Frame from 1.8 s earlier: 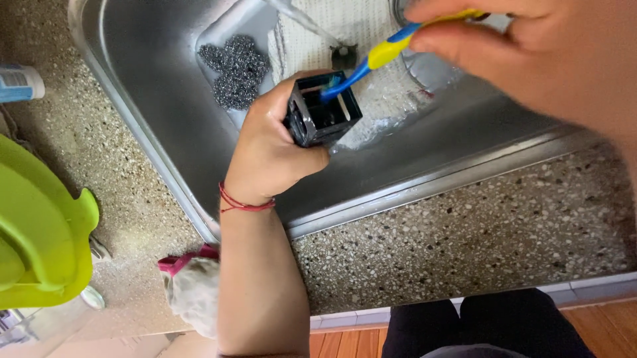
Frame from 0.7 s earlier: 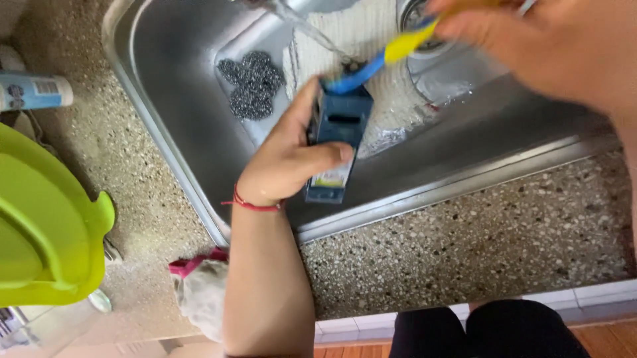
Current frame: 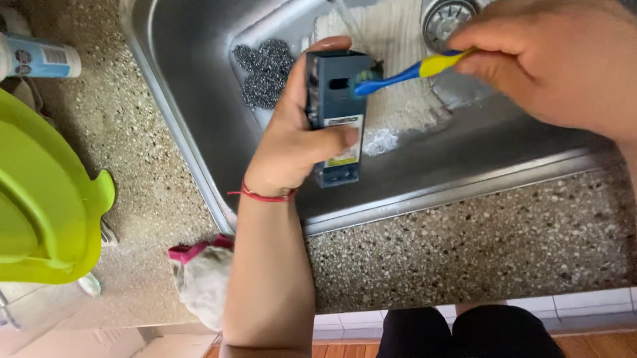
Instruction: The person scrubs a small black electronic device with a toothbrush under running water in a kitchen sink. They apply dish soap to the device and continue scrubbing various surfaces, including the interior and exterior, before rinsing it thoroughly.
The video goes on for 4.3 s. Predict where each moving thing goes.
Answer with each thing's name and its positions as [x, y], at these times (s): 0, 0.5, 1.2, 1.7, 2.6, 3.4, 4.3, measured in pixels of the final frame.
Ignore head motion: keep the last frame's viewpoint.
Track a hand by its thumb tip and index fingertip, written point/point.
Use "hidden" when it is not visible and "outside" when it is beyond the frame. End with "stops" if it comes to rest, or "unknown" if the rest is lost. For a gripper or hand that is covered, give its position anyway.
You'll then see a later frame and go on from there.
black rectangular device housing: [338, 117] [343, 119] [328, 81] [329, 76] [382, 38] [398, 71] [382, 60]
blue and yellow toothbrush: [438, 64] [423, 69] [428, 7] [409, 36] outside [415, 37] [393, 25]
left hand: [355, 139]/[352, 53] [354, 147]/[355, 42] [342, 93]/[334, 37] [315, 47]/[342, 25] outside/[356, 6] [373, 56]/[365, 24] outside
right hand: [457, 71]/[437, 54] [442, 80]/[424, 78] [440, 26]/[439, 25] [426, 55]/[431, 59] outside/[380, 5] [393, 86]/[403, 65] [384, 42]/[390, 45]

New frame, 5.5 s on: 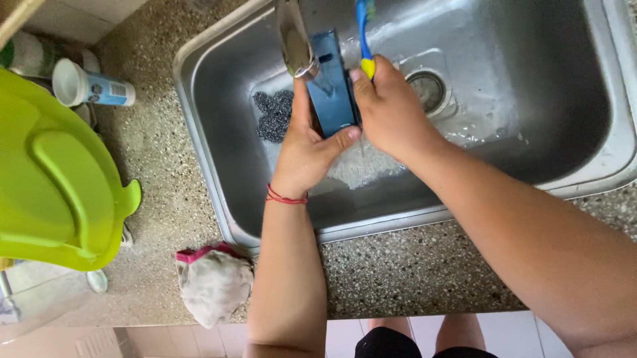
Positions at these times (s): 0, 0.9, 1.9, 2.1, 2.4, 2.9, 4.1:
black rectangular device housing: [330, 85] [370, 97] [346, 110] [349, 108] [345, 110] [357, 90] [373, 78]
blue and yellow toothbrush: [367, 64] [433, 38] [390, 85] [393, 79] [391, 80] [411, 62] [427, 54]
left hand: [359, 127]/[322, 63] [351, 130]/[334, 83] [360, 118]/[339, 86] [354, 118]/[341, 88] [361, 115]/[335, 85] [373, 113]/[353, 64] [365, 103]/[361, 59]
right hand: [354, 68]/[359, 85] [391, 67]/[419, 59] [375, 114]/[388, 104] [375, 118]/[387, 100] [370, 119]/[386, 101] [368, 92]/[403, 87] [381, 59]/[420, 73]

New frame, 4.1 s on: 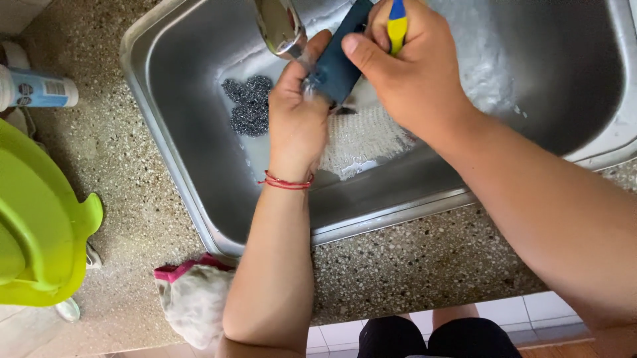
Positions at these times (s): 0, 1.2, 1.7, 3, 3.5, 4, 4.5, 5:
black rectangular device housing: [340, 58] [361, 58] [378, 67] [310, 74] [318, 95] [333, 100] [319, 95] [319, 97]
blue and yellow toothbrush: [397, 28] [415, 62] [431, 71] [371, 53] [369, 68] [377, 66] stops
left hand: [334, 86]/[326, 38] [309, 115]/[320, 73] [326, 104]/[347, 113] [334, 83]/[294, 47] [325, 114]/[307, 69] [334, 119]/[319, 71] [327, 112]/[306, 69] [328, 110]/[304, 70]
right hand: [347, 35]/[391, 49] outside/[391, 15] [391, 12]/[390, 31] [336, 59]/[315, 36] [338, 87]/[312, 57] [354, 90]/[320, 62] [353, 94]/[312, 54] [344, 84]/[313, 51]

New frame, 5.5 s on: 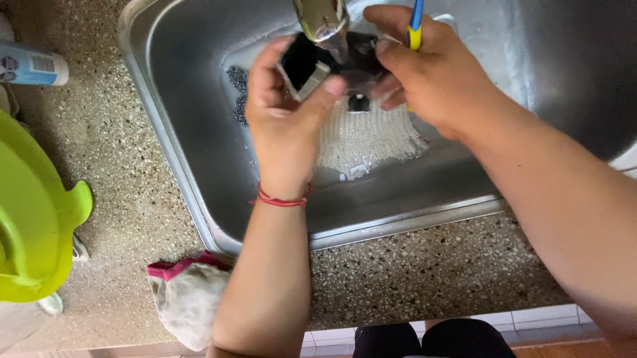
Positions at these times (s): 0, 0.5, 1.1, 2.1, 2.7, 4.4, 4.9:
black rectangular device housing: [326, 66] [255, 88] [229, 80] [234, 81] [246, 83] [321, 67] [268, 98]
blue and yellow toothbrush: [415, 35] [376, 98] [343, 122] [350, 113] [325, 136] hidden [453, 14]
left hand: [335, 82]/[290, 43] [213, 90]/[246, 57] [197, 75]/[223, 49] [192, 88]/[230, 51] [199, 83]/[244, 48] [292, 74]/[319, 47] [230, 59]/[246, 53]
right hand: [378, 45]/[360, 27] [386, 120]/[390, 117] [365, 129]/[350, 117] [362, 133]/[353, 126] [344, 144]/[337, 137] unknown

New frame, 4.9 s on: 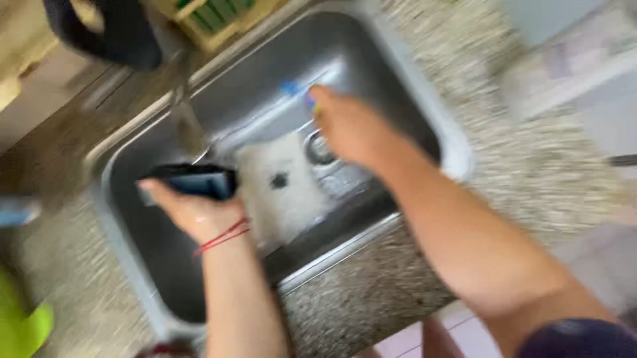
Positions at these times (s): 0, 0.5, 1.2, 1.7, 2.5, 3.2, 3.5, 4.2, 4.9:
black rectangular device housing: [189, 183] [207, 195] [305, 195] [299, 185] [320, 170] [314, 154] [313, 148] [316, 156] [317, 161]
blue and yellow toothbrush: [312, 102] outside [582, 57] [529, 128] [357, 79] [509, 161] [506, 145] [493, 160] [510, 79]
bottle of yellow dish soap: hidden outside outside [427, 116] [309, 123] [457, 217] [427, 212] [423, 199] [412, 31]
left hand: [149, 164]/[170, 154] [166, 202]/[190, 180] [266, 152]/[304, 142] [287, 150]/[293, 136] [286, 138]/[309, 133] [305, 148]/[307, 149] [289, 141]/[310, 133] [285, 151]/[287, 121] [275, 142]/[327, 137]
right hand: [324, 117]/[310, 100] outside [500, 39]/outside [475, 167]/[435, 87] [360, 168]/[334, 89] [546, 261]/[462, 169] [510, 260]/[437, 167] [497, 233]/[446, 131] [436, 94]/[475, 13]

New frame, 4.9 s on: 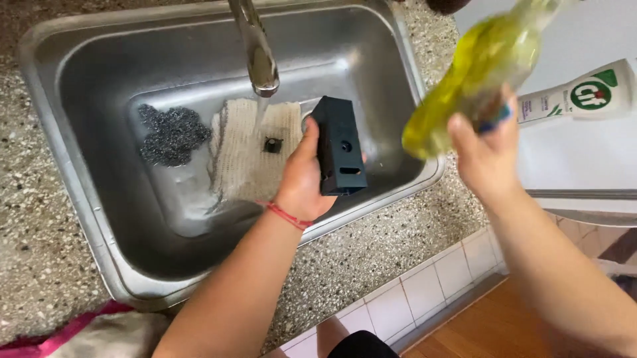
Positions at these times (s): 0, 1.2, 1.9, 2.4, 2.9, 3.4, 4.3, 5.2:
black rectangular device housing: [338, 145] [324, 127] [293, 128] [309, 133] [321, 106] [320, 110] [340, 129] [322, 117]
blue and yellow toothbrush: [495, 117] [343, 142] [310, 131] [340, 125] [362, 140] [355, 136] [392, 152] [406, 133]
bottle of yellow dish soap: [480, 75] [477, 88] stops
left hand: [309, 120]/[348, 129] [336, 144]/[311, 96] [276, 110]/[262, 96] [293, 110]/[303, 107] [316, 104]/[301, 93] [311, 113]/[303, 92] [330, 136]/[331, 105] [345, 119]/[321, 85]
right hand: [455, 115]/[480, 80] [347, 123]/[325, 129] [297, 138]/[296, 112] [328, 115]/[328, 147] [345, 133]/[344, 98] [337, 130]/[342, 93] [372, 137]/[360, 100] [383, 124]/[362, 105]

